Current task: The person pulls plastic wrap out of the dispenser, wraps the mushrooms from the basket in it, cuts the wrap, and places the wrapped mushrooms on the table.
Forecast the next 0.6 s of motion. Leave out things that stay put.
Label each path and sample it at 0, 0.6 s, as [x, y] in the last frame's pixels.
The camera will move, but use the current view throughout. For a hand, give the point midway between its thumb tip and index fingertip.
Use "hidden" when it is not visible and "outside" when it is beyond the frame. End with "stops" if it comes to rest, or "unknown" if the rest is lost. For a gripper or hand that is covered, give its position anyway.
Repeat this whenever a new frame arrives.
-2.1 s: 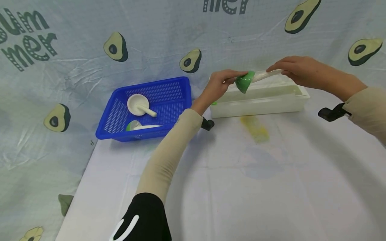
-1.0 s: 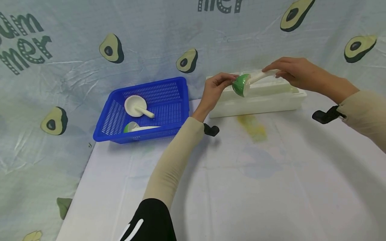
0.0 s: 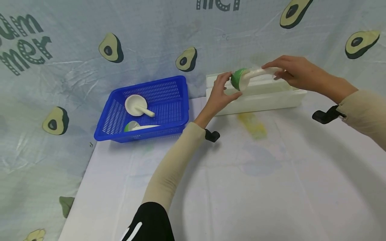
green-capped toy mushroom: [245, 78] [247, 69]
clear plastic wrap sheet: [252, 78] [259, 67]
left hand: [235, 81] [240, 71]
right hand: [267, 72] [272, 63]

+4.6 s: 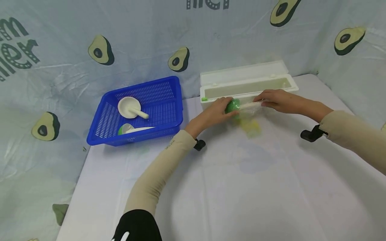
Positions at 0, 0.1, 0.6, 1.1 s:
green-capped toy mushroom: [239, 106] [238, 109] [235, 87] [236, 64]
clear plastic wrap sheet: [249, 109] [250, 111] [246, 87] [248, 63]
left hand: [234, 108] [233, 111] [227, 86] [232, 61]
right hand: [255, 103] [254, 102] [256, 86] [258, 61]

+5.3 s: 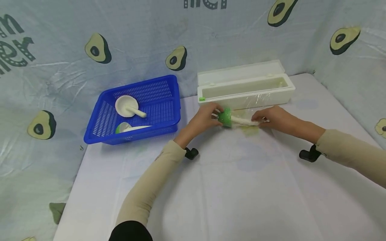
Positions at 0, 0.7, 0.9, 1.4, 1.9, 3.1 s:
left hand: [220, 118] [221, 116] [225, 120] [227, 121] [226, 119] [203, 96]
right hand: [253, 123] [242, 121] [238, 120] [236, 119] [234, 119] [206, 94]

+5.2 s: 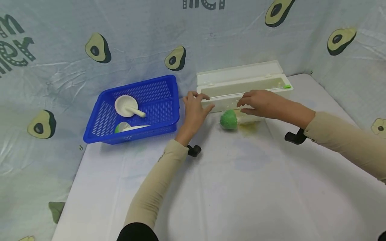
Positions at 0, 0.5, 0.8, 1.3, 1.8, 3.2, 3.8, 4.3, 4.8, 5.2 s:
clear plastic wrap sheet: [238, 115] [227, 114] [224, 113] [231, 116] [234, 120] [243, 116] [232, 121] [239, 115] [246, 112] [242, 112]
left hand: [209, 102] [216, 104] [219, 107] [225, 116] [225, 120] [229, 122] [230, 117] [228, 115] [233, 117] [234, 111]
right hand: [239, 110] [227, 123] [224, 120] [226, 116] [227, 115] [237, 105] [229, 117] [242, 109] [249, 105] [242, 117]

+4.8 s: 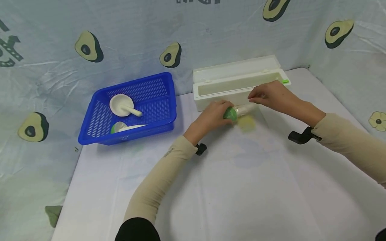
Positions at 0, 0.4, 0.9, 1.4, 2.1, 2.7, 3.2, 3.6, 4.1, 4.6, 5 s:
green-capped toy mushroom: [236, 112] [235, 114] [232, 117] [234, 117] [231, 118] [229, 119] [230, 120] [230, 121] [230, 121] [229, 121] [232, 120]
clear plastic wrap sheet: [244, 109] [240, 109] [234, 117] [235, 117] [229, 116] [227, 117] [228, 118] [229, 120] [230, 120] [229, 120] [233, 118]
left hand: [231, 114] [231, 108] [231, 116] [232, 114] [223, 115] [218, 110] [221, 112] [222, 119] [221, 122] [223, 119] [224, 121]
right hand: [247, 102] [240, 114] [237, 117] [234, 110] [232, 113] [228, 116] [226, 117] [226, 117] [227, 117] [229, 120] [232, 113]

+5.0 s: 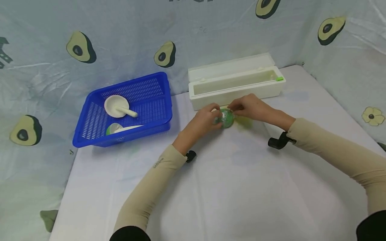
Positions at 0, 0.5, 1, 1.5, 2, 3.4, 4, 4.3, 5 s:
green-capped toy mushroom: [228, 118] [229, 115] [223, 112] [220, 113] [220, 114] [222, 114] [223, 114] [223, 115] [229, 113]
clear plastic wrap sheet: [229, 116] [234, 111] [227, 111] [222, 113] [223, 115] [225, 116] [228, 112] [228, 113] [234, 112]
left hand: [220, 119] [223, 119] [219, 115] [219, 110] [220, 114] [219, 114] [220, 114] [220, 114] [225, 116]
right hand: [228, 111] [231, 102] [229, 105] [225, 104] [223, 107] [223, 112] [231, 105] [232, 111] [234, 107]

